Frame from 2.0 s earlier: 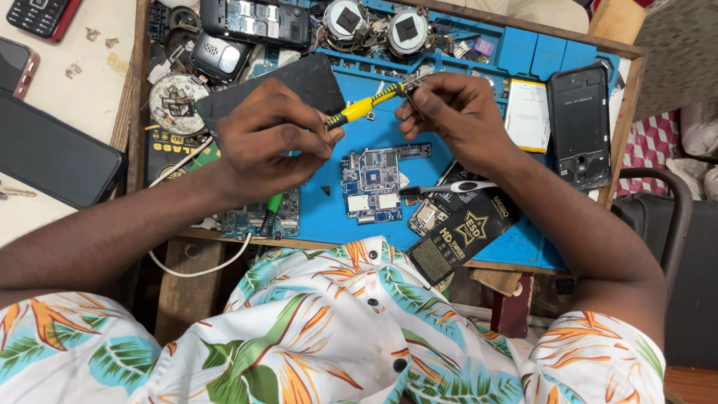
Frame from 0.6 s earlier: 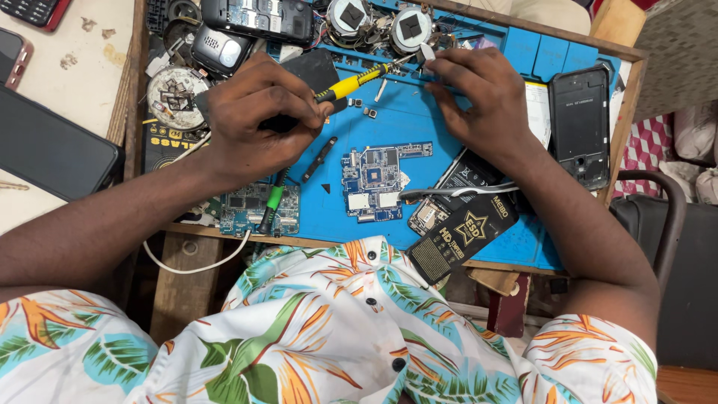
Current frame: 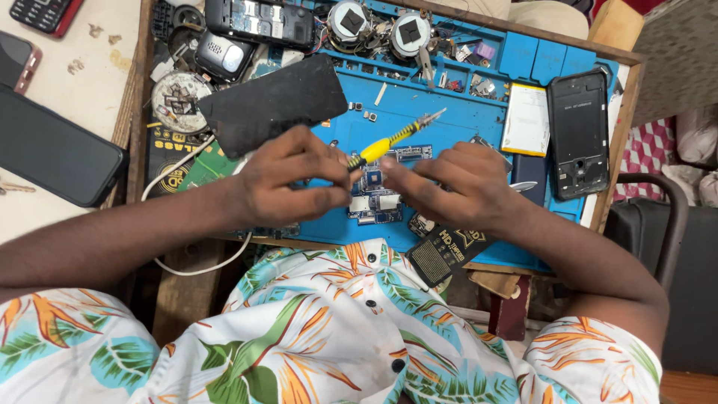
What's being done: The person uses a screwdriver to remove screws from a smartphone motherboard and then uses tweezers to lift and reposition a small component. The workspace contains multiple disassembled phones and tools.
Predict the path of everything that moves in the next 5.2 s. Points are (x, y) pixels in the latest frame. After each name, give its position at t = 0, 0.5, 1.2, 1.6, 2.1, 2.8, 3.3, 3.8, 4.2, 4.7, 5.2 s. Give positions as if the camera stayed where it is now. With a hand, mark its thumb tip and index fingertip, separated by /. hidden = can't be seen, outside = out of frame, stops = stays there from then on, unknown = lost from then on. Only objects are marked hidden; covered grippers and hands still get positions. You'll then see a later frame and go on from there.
yellow and black screwdriver: (375, 150) (380, 154) (356, 123) (364, 132) (343, 98) (343, 107) (390, 168) (472, 117) (526, 96) (533, 106) (590, 79)
white and grey toothbrush: (516, 187) (516, 187) (516, 187) (516, 187) (516, 187) (516, 187) (516, 187) (516, 187) (516, 187) (499, 208) (483, 226)
left hand: (345, 198)/(340, 193) (368, 188)/(340, 195) (345, 156)/(324, 165) (350, 158)/(327, 167) (332, 130)/(315, 136) (331, 138)/(316, 144) (347, 230)/(349, 227) (366, 216)/(372, 199) (372, 269)/(400, 265) (489, 309)/(495, 303) (436, 229)/(461, 228)
right hand: (399, 188)/(396, 170) (393, 158)/(441, 126) (413, 134)/(439, 119) (430, 117)/(431, 121) (454, 73)/(457, 70) (426, 81)/(445, 77) (390, 206)/(376, 178) (458, 121)/(464, 103) (528, 105)/(536, 83) (529, 109)/(547, 91) (586, 84)/(624, 52)

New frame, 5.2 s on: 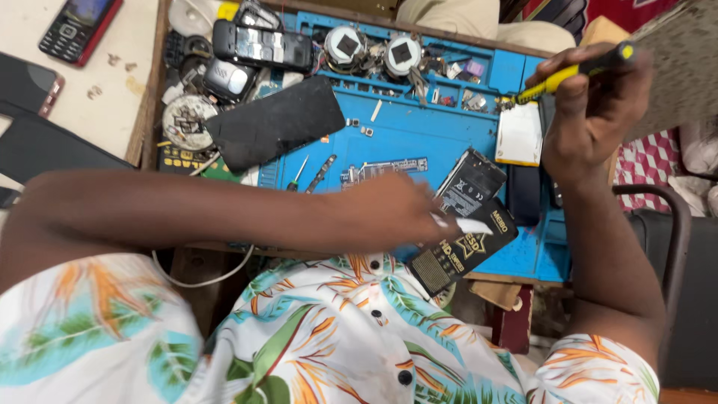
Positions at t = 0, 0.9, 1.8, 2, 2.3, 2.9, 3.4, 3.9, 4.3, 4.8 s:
yellow and black screwdriver: (561, 79) (434, 128) (435, 126) (435, 126) (436, 122) (433, 120) (444, 119) (419, 150) (423, 144) (425, 144)
white and grey toothbrush: (466, 226) (385, 145) (332, 55) (305, 81) (313, 88) (305, 66) stops
blue smartphone motherboard: (374, 174) (374, 174) (374, 174) (374, 174) (374, 174) (363, 217) (365, 190) (363, 195) stops
left hand: (422, 230)/(448, 228) (362, 189)/(364, 147) (325, 85)/(311, 75) (320, 82)/(319, 60) (330, 94)/(322, 84) (353, 250)/(377, 173) (362, 226)/(370, 153) stops
right hand: (557, 84)/(592, 52) (434, 133)/(475, 105) (435, 123)/(472, 93) (435, 124)/(471, 97) (431, 130)/(469, 94) (426, 133)/(467, 91) (439, 133)/(483, 94) (412, 158)/(436, 142) (412, 153)/(442, 131) (408, 158)/(442, 133)

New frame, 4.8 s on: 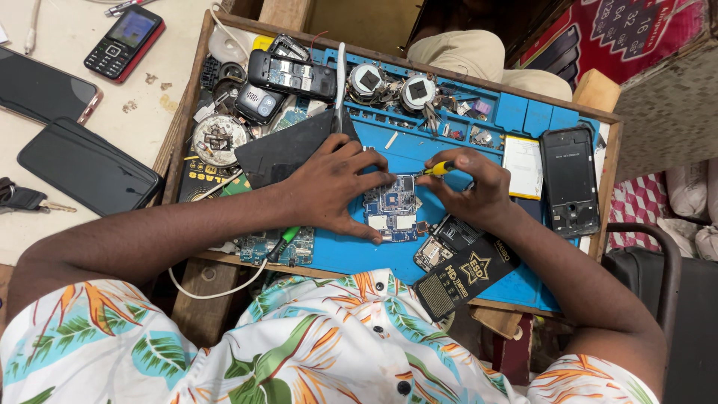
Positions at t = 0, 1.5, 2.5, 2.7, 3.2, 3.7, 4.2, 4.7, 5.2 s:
yellow and black screwdriver: (439, 169) (439, 168) (436, 169) (438, 172) (434, 170) (430, 177) (434, 175) (420, 167) (418, 173)
right hand: (421, 182)/(456, 159) (426, 180)/(457, 155) (429, 182)/(451, 154) (430, 184)/(453, 160) (422, 188)/(453, 156) (419, 190)/(447, 166) (414, 191)/(451, 160) (406, 187)/(437, 149) (404, 188)/(431, 156)

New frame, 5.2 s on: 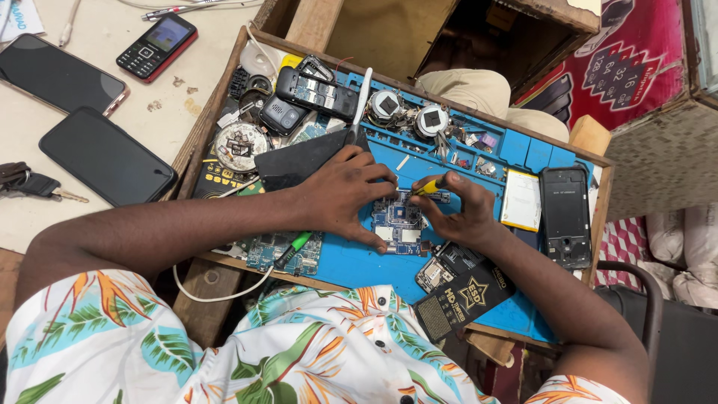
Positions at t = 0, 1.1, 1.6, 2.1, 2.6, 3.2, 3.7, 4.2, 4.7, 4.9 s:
yellow and black screwdriver: (430, 187) (426, 199) (428, 195) (427, 195) (420, 205) (419, 201) (427, 196) (426, 194) (426, 191) (430, 189)
right hand: (413, 202)/(445, 172) (404, 213)/(436, 187) (409, 213)/(439, 178) (407, 216)/(438, 181) (401, 226)/(430, 194) (416, 215)/(429, 191) (421, 208)/(436, 185) (422, 205)/(434, 181) (419, 202)/(432, 175) (419, 204)/(436, 171)

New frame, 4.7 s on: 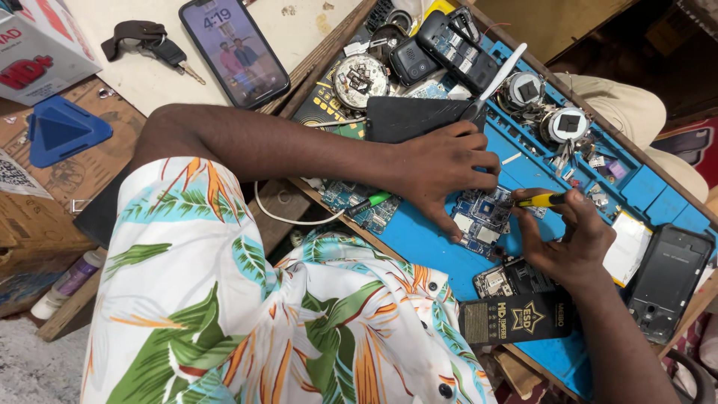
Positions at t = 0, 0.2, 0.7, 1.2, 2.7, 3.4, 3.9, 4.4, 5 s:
yellow and black screwdriver: (541, 201) (545, 200) (543, 204) (551, 206) (549, 201) (547, 201) (551, 206) (560, 204) (520, 211)
blue smartphone motherboard: (482, 218) (483, 219) (488, 219) (492, 221) (495, 215) (492, 215) (502, 220) (499, 215) (497, 209)
left hand: (449, 244)/(480, 188) (450, 245)/(482, 190) (453, 243)/(487, 190) (456, 237)/(492, 195) (462, 232)/(493, 190) (460, 233)/(491, 190) (470, 240)/(500, 195) (464, 244)/(501, 201) (462, 236)/(496, 194)
right hand: (519, 208)/(566, 187) (518, 210)/(572, 184) (522, 216)/(568, 191) (523, 220)/(582, 195) (518, 220)/(572, 186) (517, 220)/(570, 188) (522, 228)/(572, 197) (521, 219)/(596, 180) (493, 234)/(545, 191)

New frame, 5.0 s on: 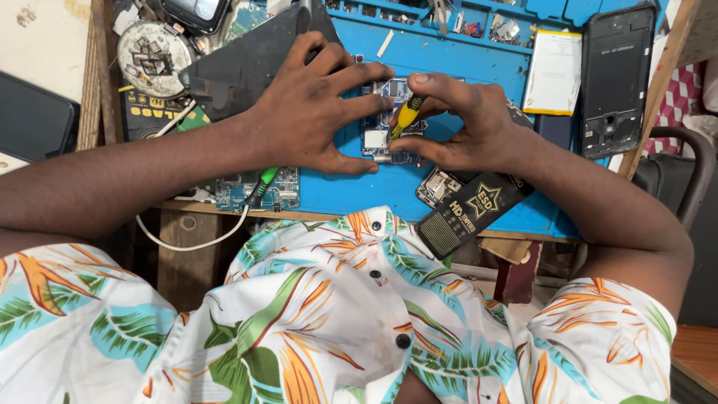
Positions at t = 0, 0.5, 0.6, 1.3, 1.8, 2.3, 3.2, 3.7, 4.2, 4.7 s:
yellow and black screwdriver: (406, 116) (402, 125) (401, 126) (400, 131) (391, 151) (398, 162) (422, 128) (411, 127) (407, 130) (406, 132)
right hand: (399, 151)/(413, 83) (399, 156)/(406, 104) (399, 156)/(405, 104) (397, 159)/(401, 111) (400, 169)/(388, 158) (411, 179)/(388, 178) (415, 154)/(449, 106) (402, 155)/(430, 109) (399, 153)/(422, 111) (399, 152)/(422, 116)

